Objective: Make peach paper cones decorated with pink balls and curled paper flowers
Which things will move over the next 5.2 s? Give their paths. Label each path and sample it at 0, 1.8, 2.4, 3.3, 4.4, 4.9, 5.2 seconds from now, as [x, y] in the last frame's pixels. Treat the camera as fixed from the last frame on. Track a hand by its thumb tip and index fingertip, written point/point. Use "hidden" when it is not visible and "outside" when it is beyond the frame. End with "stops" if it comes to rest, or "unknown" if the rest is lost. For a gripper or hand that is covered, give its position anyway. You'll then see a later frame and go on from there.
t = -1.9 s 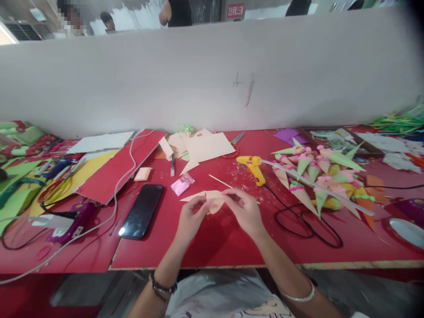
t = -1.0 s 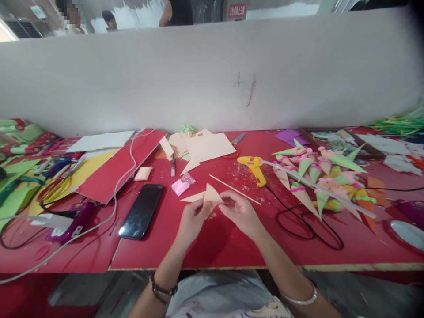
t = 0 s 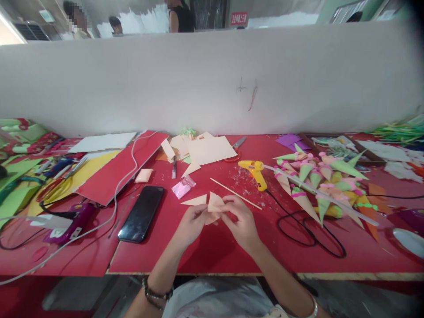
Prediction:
peach curled paper flower: [214, 207] [213, 216] [213, 222] [213, 211] [214, 213] [216, 207] [212, 211]
left hand: [213, 211]/[219, 217] [208, 210]/[207, 221] [222, 231]/[219, 198] [220, 216]/[218, 199] [218, 221]/[217, 202] [214, 218]/[213, 195] [217, 223]/[212, 193]

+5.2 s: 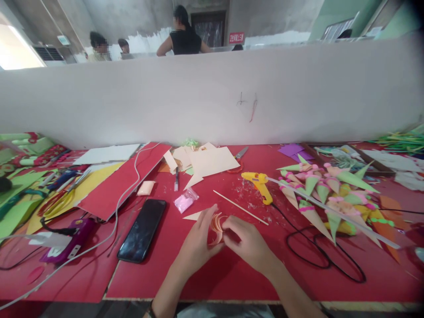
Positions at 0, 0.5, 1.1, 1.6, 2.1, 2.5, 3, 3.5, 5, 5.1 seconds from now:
peach curled paper flower: [217, 227] [222, 227] [223, 228] [220, 229] [223, 228] [224, 228] [225, 229] [225, 227] [221, 233] [221, 233]
left hand: [221, 241]/[216, 207] [224, 237]/[225, 217] [220, 235]/[223, 223] [225, 241]/[226, 222] [222, 238]/[221, 216] [221, 236]/[224, 219] [221, 232]/[222, 222] [219, 228]/[220, 218] [216, 227]/[218, 224] [216, 227]/[218, 225]
right hand: [226, 234]/[221, 235] [229, 225]/[227, 218] [224, 236]/[221, 221] [220, 234]/[220, 222] [222, 233]/[220, 223] [223, 231]/[217, 223] [223, 236]/[217, 226] [224, 232]/[218, 225] [222, 242]/[212, 231] [222, 240]/[212, 232]

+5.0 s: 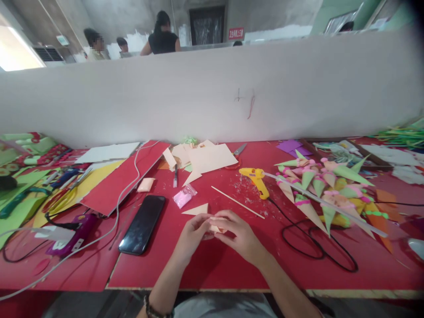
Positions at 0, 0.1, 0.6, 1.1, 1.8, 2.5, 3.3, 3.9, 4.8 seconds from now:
peach curled paper flower: [217, 226] [217, 226] [221, 223] [227, 216] [230, 213] [234, 216] [229, 220] [230, 218] [233, 230]
peach paper cone: [198, 209] [198, 209] [198, 209] [198, 209] [214, 216] [216, 221] stops
left hand: [212, 220]/[214, 218] [212, 220]/[214, 219] [213, 223]/[216, 220] [202, 221]/[204, 202] [218, 224]/[216, 214] [223, 231]/[219, 213] [220, 227]/[217, 223] [217, 224]/[213, 225] [220, 224]/[221, 225]
right hand: [218, 234]/[208, 224] [217, 233]/[208, 225] [219, 231]/[213, 227] [226, 219]/[225, 213] [231, 214]/[230, 207] [233, 219]/[233, 214] [229, 225]/[222, 220] [227, 222]/[223, 216] [230, 232]/[223, 229]

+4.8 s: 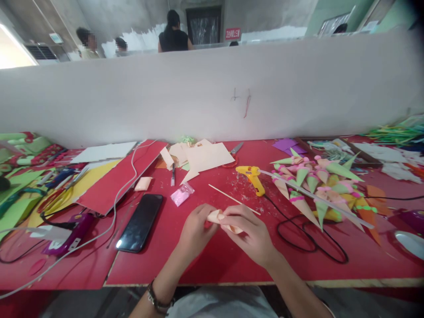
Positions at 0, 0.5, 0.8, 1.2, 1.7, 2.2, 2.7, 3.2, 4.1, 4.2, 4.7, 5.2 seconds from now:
peach curled paper flower: [229, 224] [230, 224] [228, 217] [229, 214] [226, 221] [228, 225] [228, 227] [221, 216] [225, 225] stops
peach paper cone: [213, 216] [214, 221] [214, 222] [216, 222] [214, 225] [215, 230] [215, 231] [213, 226] [214, 233] [214, 233] [213, 229] [211, 223]
left hand: [217, 221]/[218, 221] [215, 225]/[214, 227] [218, 228]/[221, 222] [225, 230]/[230, 220] [225, 234]/[231, 225] [224, 240]/[230, 234] [223, 240]/[229, 236] [226, 233]/[229, 233] [227, 247]/[216, 245] [225, 247]/[214, 245] [227, 239]/[219, 238] [215, 229]/[211, 229]
right hand: [226, 227]/[219, 224] [227, 227]/[221, 224] [223, 221]/[219, 215] [228, 221]/[219, 204] [224, 235]/[218, 220] [225, 237]/[220, 228] [226, 236]/[214, 225] [223, 232]/[215, 200] [230, 225]/[230, 226] [230, 225]/[229, 226] [230, 214]/[230, 220] [225, 219]/[218, 218]

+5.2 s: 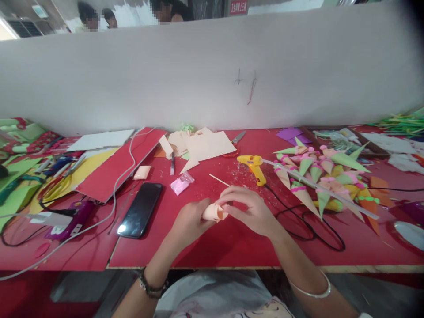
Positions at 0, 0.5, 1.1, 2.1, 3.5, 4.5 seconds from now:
peach curled paper flower: [222, 213] [223, 213] [224, 204] [222, 205] [211, 200] [210, 199]
left hand: [215, 217]/[210, 218] [209, 217]/[207, 217] [208, 212]/[208, 211] [208, 215]/[210, 208] [216, 215]/[218, 205] [220, 214]/[221, 213]
right hand: [225, 209]/[217, 207] [226, 208]/[218, 209] [224, 204]/[222, 199] [222, 206]/[222, 205] [210, 209]/[206, 197] [216, 211]/[209, 211]

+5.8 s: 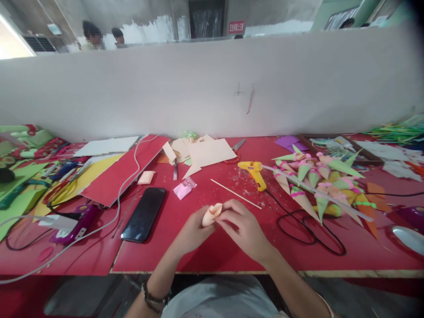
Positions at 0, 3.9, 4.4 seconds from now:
peach curled paper flower: [215, 209] [209, 212] [215, 197]
peach paper cone: [209, 218] [206, 218] [213, 205]
left hand: [217, 224]/[221, 218] [211, 209]/[212, 210] [218, 211]/[216, 218]
right hand: [221, 219]/[214, 223] [203, 223]/[196, 203] [214, 196]/[205, 199]

